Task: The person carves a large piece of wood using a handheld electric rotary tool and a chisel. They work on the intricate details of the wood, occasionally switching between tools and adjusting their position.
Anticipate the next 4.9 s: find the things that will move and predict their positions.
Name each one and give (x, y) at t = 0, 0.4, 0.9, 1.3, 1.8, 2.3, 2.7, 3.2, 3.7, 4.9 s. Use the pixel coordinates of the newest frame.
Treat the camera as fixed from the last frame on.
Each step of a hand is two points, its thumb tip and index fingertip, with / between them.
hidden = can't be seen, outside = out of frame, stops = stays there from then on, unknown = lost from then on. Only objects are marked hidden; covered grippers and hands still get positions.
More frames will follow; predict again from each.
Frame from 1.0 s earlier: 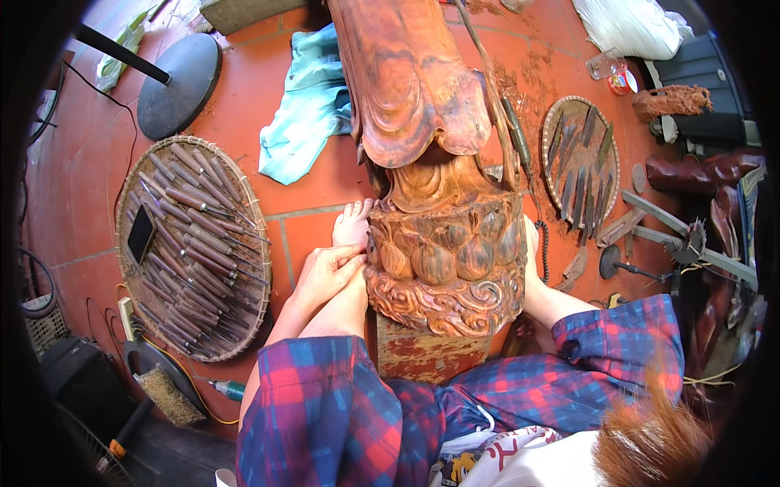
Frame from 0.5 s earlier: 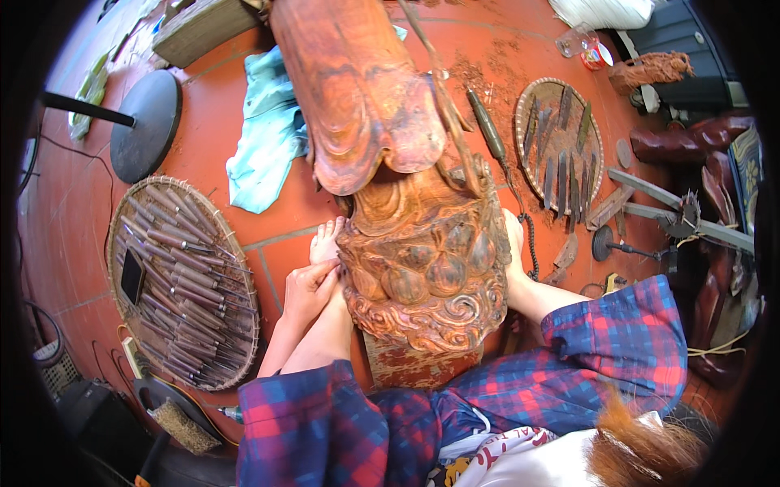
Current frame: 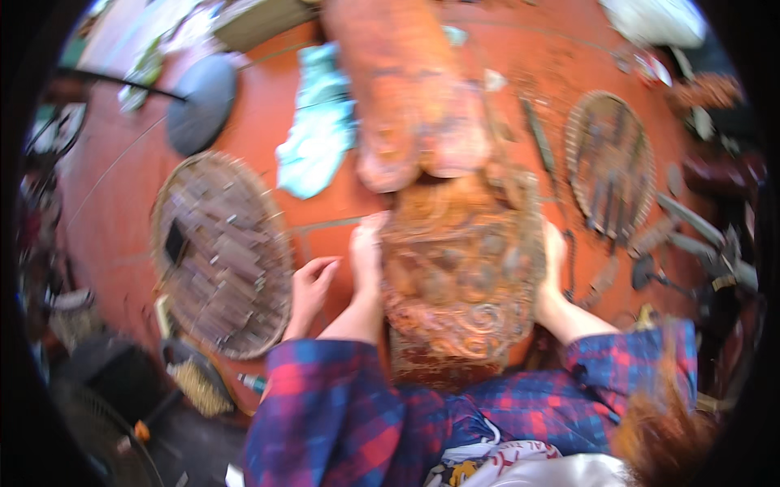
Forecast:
wooden-handled carving chisel: hidden hidden hidden hidden hidden (287, 190) (330, 180) (354, 190) (371, 131) (359, 154)
left hand: (336, 263)/(339, 259) (319, 254)/(328, 267) (333, 265)/(342, 271) (242, 299)/(237, 301) (205, 274)/(206, 280) (307, 185)/(273, 160) (373, 185)/(340, 153) (398, 186)/(377, 160) (420, 146)/(398, 121) (418, 160)/(389, 132)

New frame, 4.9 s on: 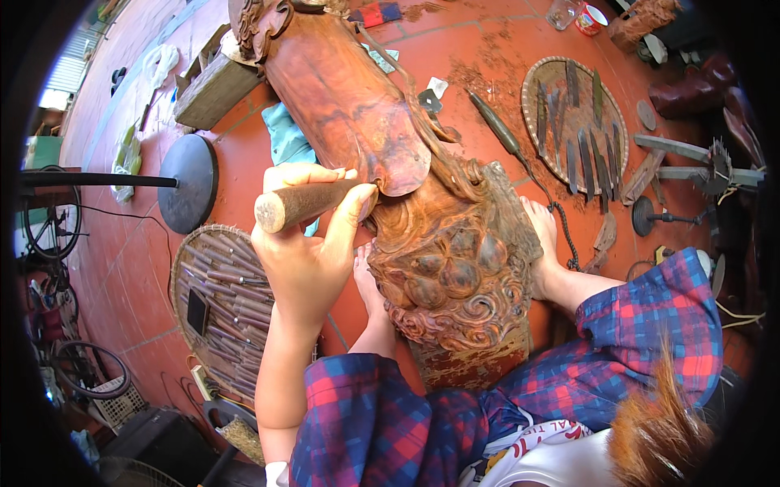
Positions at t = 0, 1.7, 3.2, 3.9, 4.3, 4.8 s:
wooden-handled carving chisel: (312, 200) (460, 152) (452, 141) (354, 291) (282, 229) (302, 222)
left hand: (362, 189)/(329, 175) (402, 275)/(399, 269) (402, 278)/(398, 273) (366, 315)/(366, 258) (313, 222)/(270, 204) (342, 211)/(304, 197)
right hand: (516, 203)/(507, 214) (436, 181)/(430, 156) (431, 209)/(425, 178) (462, 347)/(432, 309) (495, 307)/(475, 218) unknown

